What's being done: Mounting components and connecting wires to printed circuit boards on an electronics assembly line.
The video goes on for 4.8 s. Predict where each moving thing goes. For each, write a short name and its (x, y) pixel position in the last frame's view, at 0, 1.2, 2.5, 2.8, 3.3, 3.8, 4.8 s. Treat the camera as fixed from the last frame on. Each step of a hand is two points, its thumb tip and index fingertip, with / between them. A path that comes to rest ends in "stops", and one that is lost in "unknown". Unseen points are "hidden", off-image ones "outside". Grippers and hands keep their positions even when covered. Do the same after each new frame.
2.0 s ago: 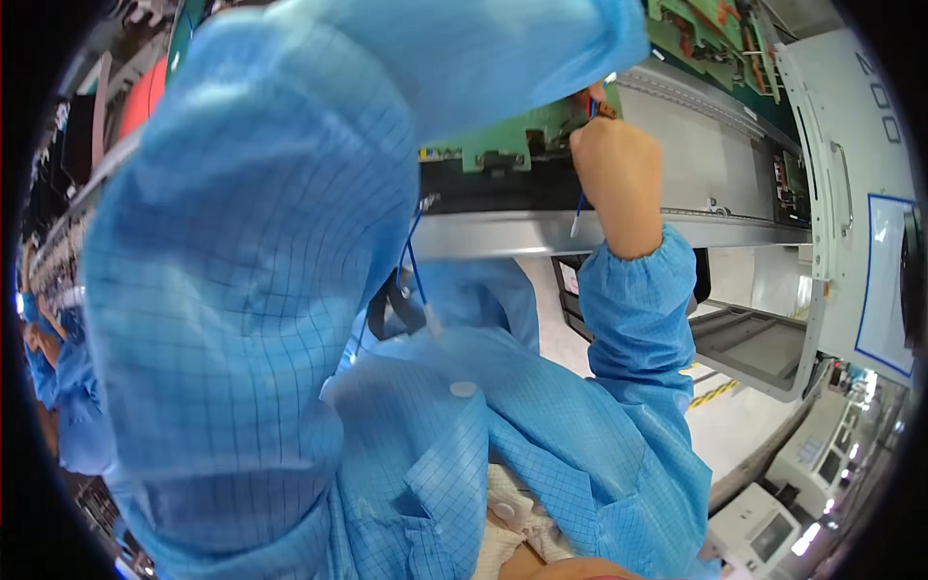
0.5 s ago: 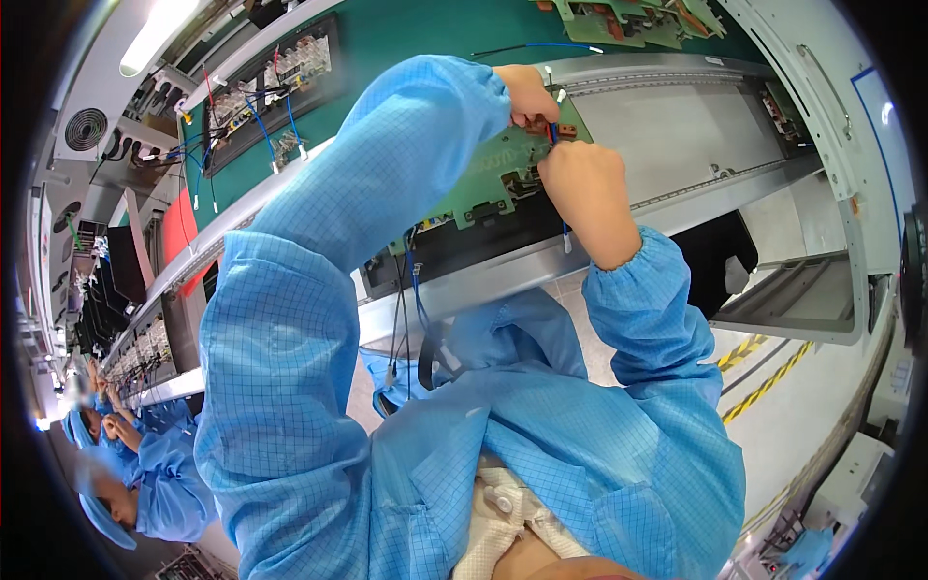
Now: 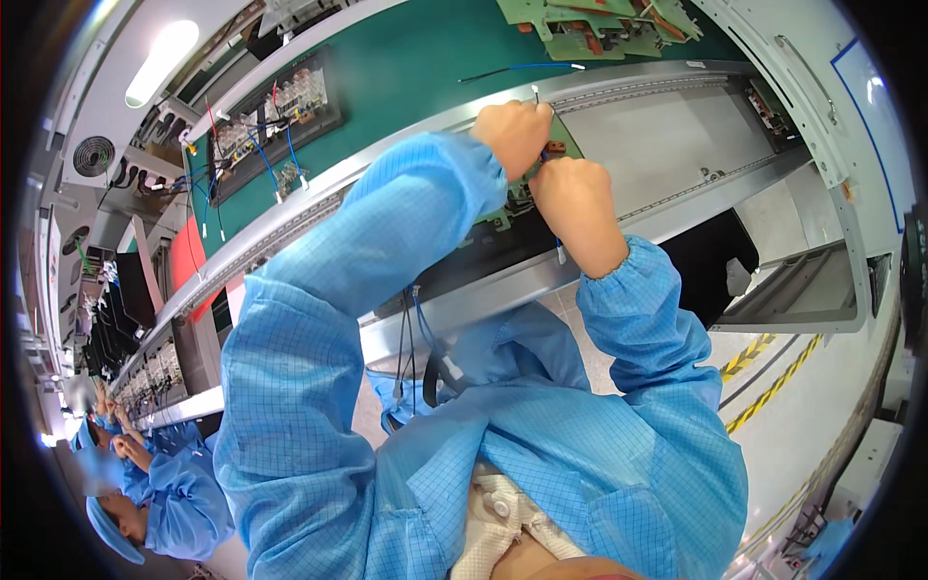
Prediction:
bundle of red, blue and black wires: (545, 157) (563, 153) (575, 161) (582, 173) (583, 179) (602, 163) (602, 163)
bundle of red, blue and black wires: (412, 319) (412, 319) (412, 319) (412, 319) (412, 319) (424, 313) (417, 287)
left hand: (540, 137)/(532, 128) (551, 200)/(540, 190) (301, 318)/(310, 299) (317, 353)/(326, 343) (401, 321)/(383, 273) (423, 303)/(422, 293) (401, 244)/(406, 236)
right hand: (542, 178)/(555, 191) (539, 76)/(533, 66) (586, 212)/(581, 221) (578, 203)/(567, 218) (582, 254)/(585, 234) (444, 301)/(427, 270) (449, 260)/(447, 252)

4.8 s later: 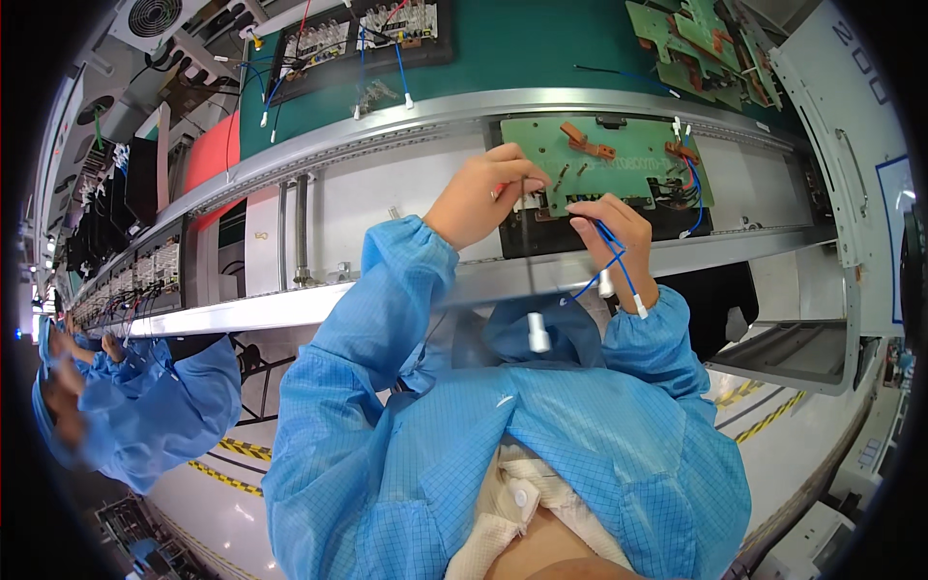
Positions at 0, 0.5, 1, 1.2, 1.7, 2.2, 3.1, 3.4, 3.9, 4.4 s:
bundle of red, blue and black wires: (566, 232) (602, 181) (627, 171) (633, 160) (636, 152) (626, 141) (650, 135) (656, 132) (664, 142) (683, 145)
left hand: (533, 184)/(542, 178) (566, 178)/(563, 163) (586, 184)/(590, 167) (576, 177)/(579, 162) (650, 192)/(613, 157) (618, 158)/(607, 157) (647, 147)/(632, 148) (656, 146)/(646, 150) (672, 151)/(652, 144) (684, 157)/(666, 149)
right hand: (579, 216)/(578, 208) (579, 186)/(586, 177) (594, 175)/(592, 162) (592, 172)/(596, 166) (595, 171)/(600, 169) (608, 183)/(602, 163) (623, 160)/(610, 160) (630, 162)/(618, 162) (636, 168)/(636, 170) (650, 166)/(648, 173)

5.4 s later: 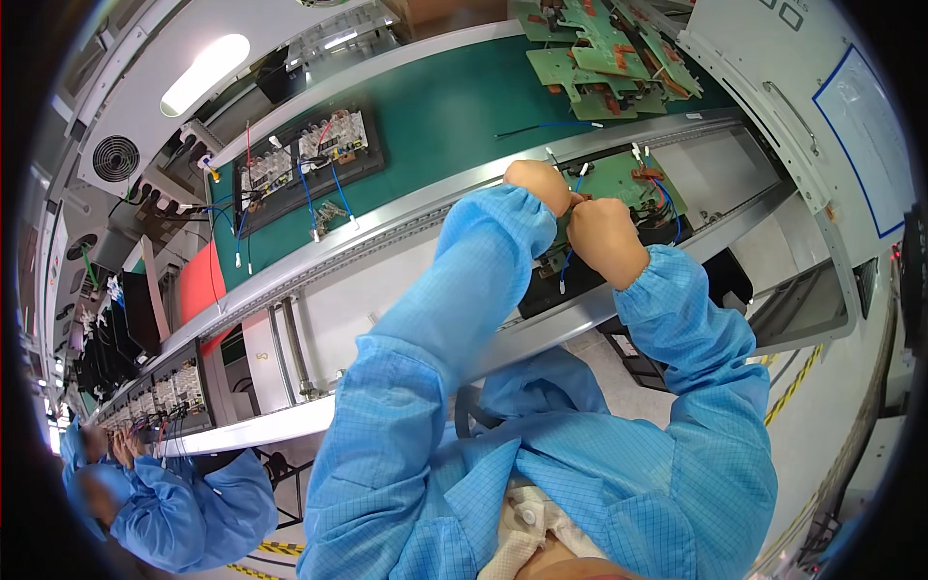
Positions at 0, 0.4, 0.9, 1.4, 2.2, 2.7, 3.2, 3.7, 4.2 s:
bundle of red, blue and black wires: (574, 196) (567, 189) (569, 190) (563, 218) (609, 200) (595, 204) (612, 198) stops
left hand: (584, 205)/(544, 199) (577, 199)/(539, 188) (568, 196)/(540, 195) (555, 197)/(550, 192) (586, 140)/(580, 126) (588, 150)/(583, 136) (503, 183)/(512, 176) (434, 242)/(446, 241) (438, 244)/(450, 243)
right hand: (579, 220)/(585, 226) (571, 209)/(574, 210) (566, 208)/(570, 211) (566, 213)/(572, 213) (609, 152)/(608, 150) (612, 142)/(602, 130) (641, 224)/(631, 228) (605, 232)/(593, 237) (623, 220)/(613, 239)

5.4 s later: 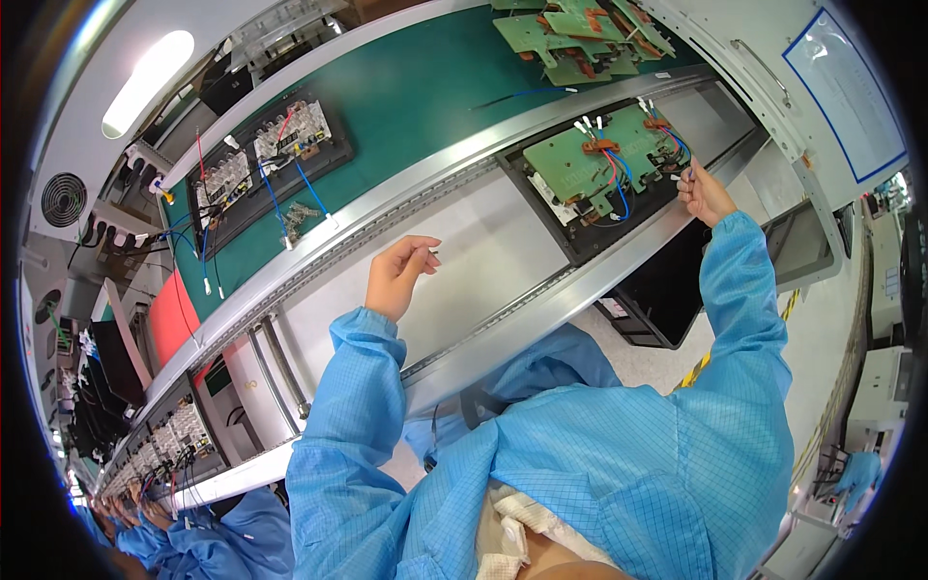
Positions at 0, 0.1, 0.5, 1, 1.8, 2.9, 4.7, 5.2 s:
left hand: (422, 250)/(436, 246) (423, 251)/(437, 248) (427, 252)/(439, 250) (423, 251)/(435, 250) (420, 249)/(431, 250) (426, 251)/(438, 250) (437, 269)/(448, 261) (396, 464)/(396, 459)
right hand: (691, 156)/(681, 173) (687, 154)/(680, 169) (683, 159)/(671, 164) (709, 187)/(702, 187) (646, 220)/(630, 218) (692, 140)/(690, 158) (708, 177)/(708, 165) (561, 346)/(559, 332)

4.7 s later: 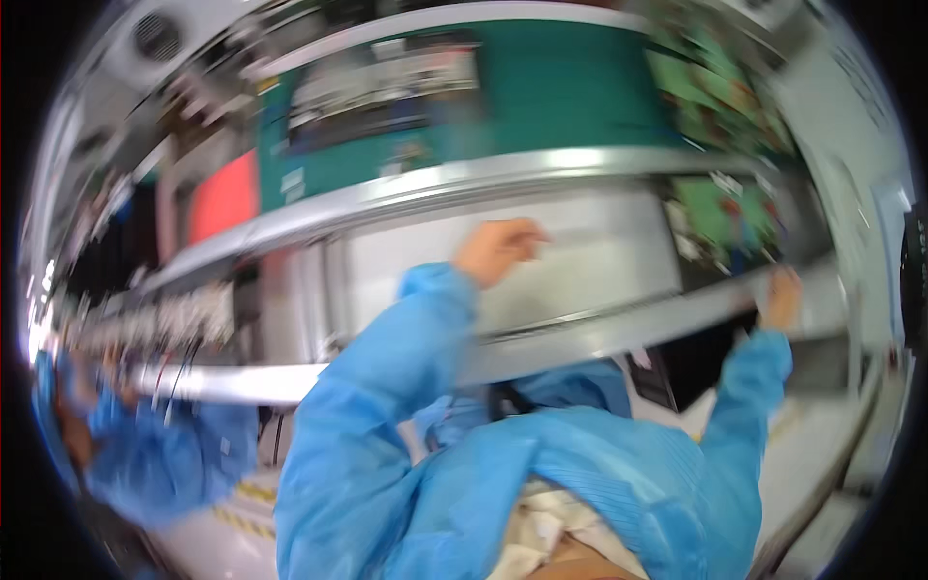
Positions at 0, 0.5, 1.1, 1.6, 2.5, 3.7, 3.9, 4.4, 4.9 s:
black control panel with circuit boards and wires: hidden (186, 409) (194, 387) (202, 374) (288, 346) (378, 310) (376, 306) (369, 295) (376, 315)
left hand: (511, 245)/(523, 241) (409, 416)/(410, 411) (329, 430)/(317, 403) (331, 431)/(318, 405) outside (285, 437)/(280, 429) (289, 438)/(286, 430) (309, 432)/(303, 430) (247, 431)/(258, 422)
right hand: (765, 261)/(768, 250) (615, 355)/(615, 342) (261, 366)/(273, 372) (251, 358)/(270, 365) (383, 336)/(403, 340) (494, 301)/(517, 315) (497, 304)/(520, 317) (497, 301)/(534, 316) (714, 90)/(693, 85)

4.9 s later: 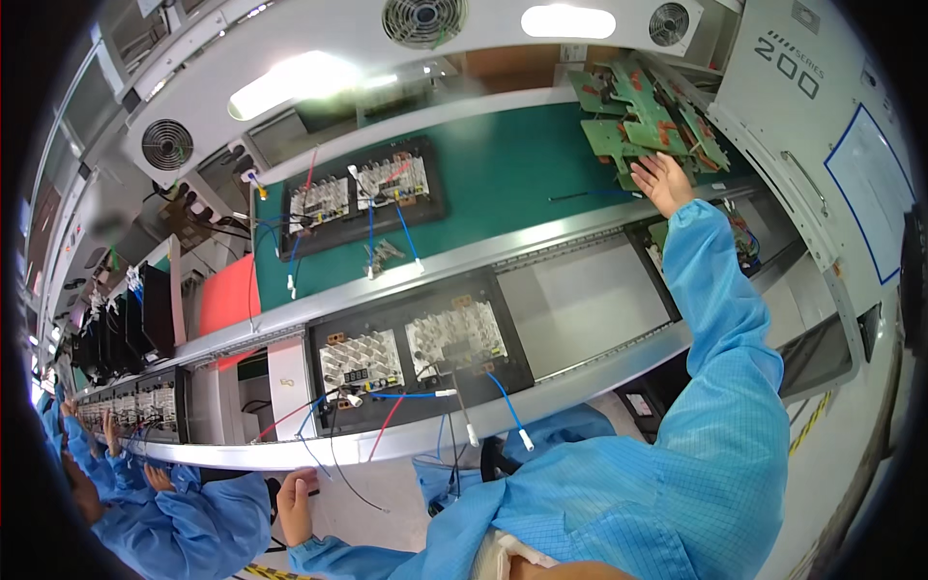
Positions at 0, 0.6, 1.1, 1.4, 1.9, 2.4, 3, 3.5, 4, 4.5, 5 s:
green fixture plate with brown clamps: (655, 128) (642, 103) (560, 157) (347, 315) (360, 330) (379, 357) (393, 369) (405, 368) (412, 360) (423, 352) (423, 358)
left hand: (304, 481)/(313, 475) (295, 526)/(296, 511) (210, 517)/(219, 509) (193, 399)/(191, 355) (254, 360)/(254, 336) (289, 372)/(293, 360) (312, 376)/(305, 383) (325, 376)/(324, 372) (331, 374)/(326, 366) (331, 374)/(328, 363) (339, 369)/(334, 362)
right hand: (656, 150)/(640, 150) (655, 126)/(650, 122) (670, 197)/(647, 183) (580, 213)/(555, 196) (492, 290)/(476, 266) (482, 319)/(464, 308) (487, 322)/(467, 318) (499, 332)/(479, 327) (506, 328)/(485, 326) unknown

